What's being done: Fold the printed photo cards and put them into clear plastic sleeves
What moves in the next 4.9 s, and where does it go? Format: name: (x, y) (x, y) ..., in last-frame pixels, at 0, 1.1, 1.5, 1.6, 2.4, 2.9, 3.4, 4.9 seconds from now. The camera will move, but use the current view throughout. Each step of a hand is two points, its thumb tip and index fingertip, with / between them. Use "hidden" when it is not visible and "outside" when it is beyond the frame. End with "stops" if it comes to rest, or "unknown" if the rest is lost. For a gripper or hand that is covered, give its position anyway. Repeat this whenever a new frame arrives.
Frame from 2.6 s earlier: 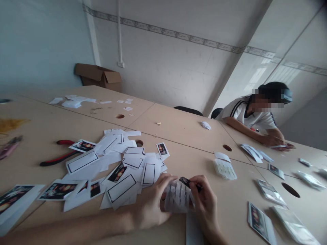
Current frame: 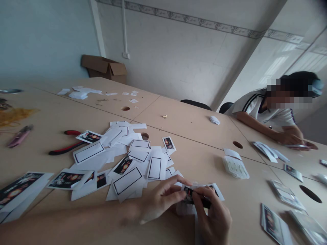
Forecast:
left hand: (187, 194)/(192, 191) (187, 190)/(190, 191) (187, 191)/(189, 192) (188, 192)/(190, 192) (187, 194)/(190, 191) (187, 198)/(191, 191) (188, 206)/(193, 193) (182, 191)/(184, 193)
right hand: (195, 195)/(194, 194) (194, 194)/(193, 193) (195, 194)/(193, 194) (195, 194)/(193, 193) (194, 194)/(193, 194) (194, 194)/(193, 194) (195, 194)/(193, 194) (195, 193)/(201, 182)

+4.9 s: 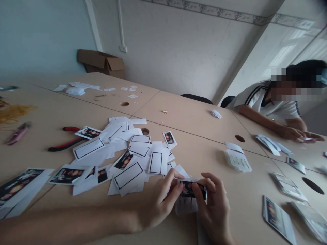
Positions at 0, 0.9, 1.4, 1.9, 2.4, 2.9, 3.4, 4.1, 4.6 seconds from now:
left hand: (182, 185)/(184, 187) (184, 187)/(186, 189) (185, 187)/(186, 190) (185, 188)/(185, 191) (184, 190)/(185, 190) (183, 193)/(184, 193) (183, 190)/(184, 191) (183, 188)/(183, 191) unknown
right hand: (196, 187)/(202, 176) (193, 184)/(199, 179) (193, 183)/(199, 179) (193, 183)/(199, 180) (192, 182)/(199, 179) (192, 183)/(200, 179) (196, 183)/(198, 178) (198, 181)/(200, 179) (196, 179)/(202, 177)

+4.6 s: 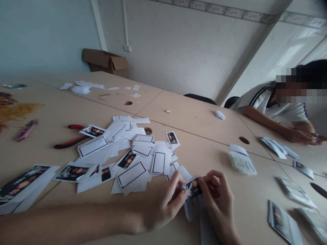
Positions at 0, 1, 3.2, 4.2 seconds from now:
right hand: (201, 181)/(206, 178) (201, 183)/(206, 181) (200, 181)/(205, 183) (194, 186)/(205, 179)

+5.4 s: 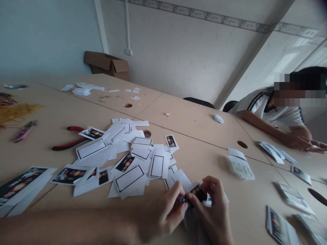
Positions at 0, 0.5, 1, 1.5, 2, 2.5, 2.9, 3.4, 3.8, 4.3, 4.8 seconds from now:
folded dark photo card: (194, 196) (193, 197) (191, 199) (191, 202) (188, 202) (186, 195) (181, 180) (185, 198) (180, 189) (181, 190) (179, 193)
clear plastic sleeve with pale contents: (193, 214) (192, 214) (192, 215) (190, 216) (189, 213) (189, 205) (187, 188) (192, 195) (188, 185) stops
left hand: (185, 205)/(184, 204) (185, 206)/(183, 204) (186, 208)/(191, 195) (188, 198)/(183, 204) (188, 194)/(184, 202) (187, 189)/(183, 197) (179, 174)/(176, 180) (190, 215)/(186, 174) (186, 194)/(181, 183) (183, 190)/(180, 188) (188, 202)/(180, 184)
right hand: (190, 192)/(202, 183) (190, 192)/(201, 183) (195, 191)/(200, 188) (197, 196)/(200, 196) (200, 194)/(201, 192) (204, 196)/(204, 187) (202, 191)/(202, 181) (207, 187)/(203, 179) (190, 200)/(196, 172) (193, 197)/(199, 172) (193, 197)/(199, 177)

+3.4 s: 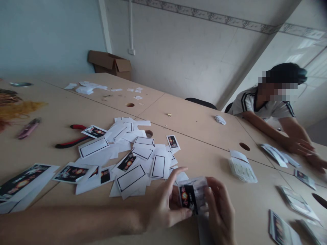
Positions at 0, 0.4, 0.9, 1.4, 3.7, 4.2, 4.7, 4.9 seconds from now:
folded dark photo card: (188, 199) (182, 190) (183, 191) (181, 194) (188, 196) stops
clear plastic sleeve with pale contents: (194, 196) (191, 186) (191, 188) (189, 187) stops
left hand: (193, 217)/(188, 175) (188, 195)/(183, 184) (185, 191)/(182, 189) (190, 203)/(182, 184) unknown
right hand: (209, 189)/(205, 181) (192, 201)/(199, 173) (195, 199)/(201, 174) (196, 198)/(201, 178) (197, 194)/(201, 169) (196, 194)/(202, 169) (195, 192)/(202, 167) (194, 193)/(197, 172)

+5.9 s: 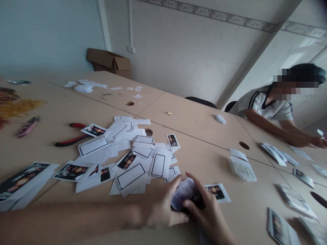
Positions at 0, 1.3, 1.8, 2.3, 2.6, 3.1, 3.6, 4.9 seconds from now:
folded dark photo card: (191, 205) (186, 210) (187, 212) (186, 208) (186, 206) (186, 197) (190, 200) (189, 207)
clear plastic sleeve with pale contents: (185, 196) (183, 196) (182, 197) (182, 194) (182, 192) (181, 189) (186, 192) (185, 198)
left hand: (188, 220)/(188, 180) (190, 211)/(189, 183) (191, 208)/(186, 184) (188, 199)/(183, 179) (187, 196)/(183, 178) (182, 185)/(177, 171) (183, 184)/(184, 176) (183, 181)/(187, 179)
right hand: (183, 201)/(186, 175) (191, 196)/(184, 180) (196, 195)/(185, 181) (192, 192)/(183, 185) (194, 192)/(184, 182) (187, 198)/(187, 176) (179, 210)/(187, 179) (196, 192)/(185, 181)

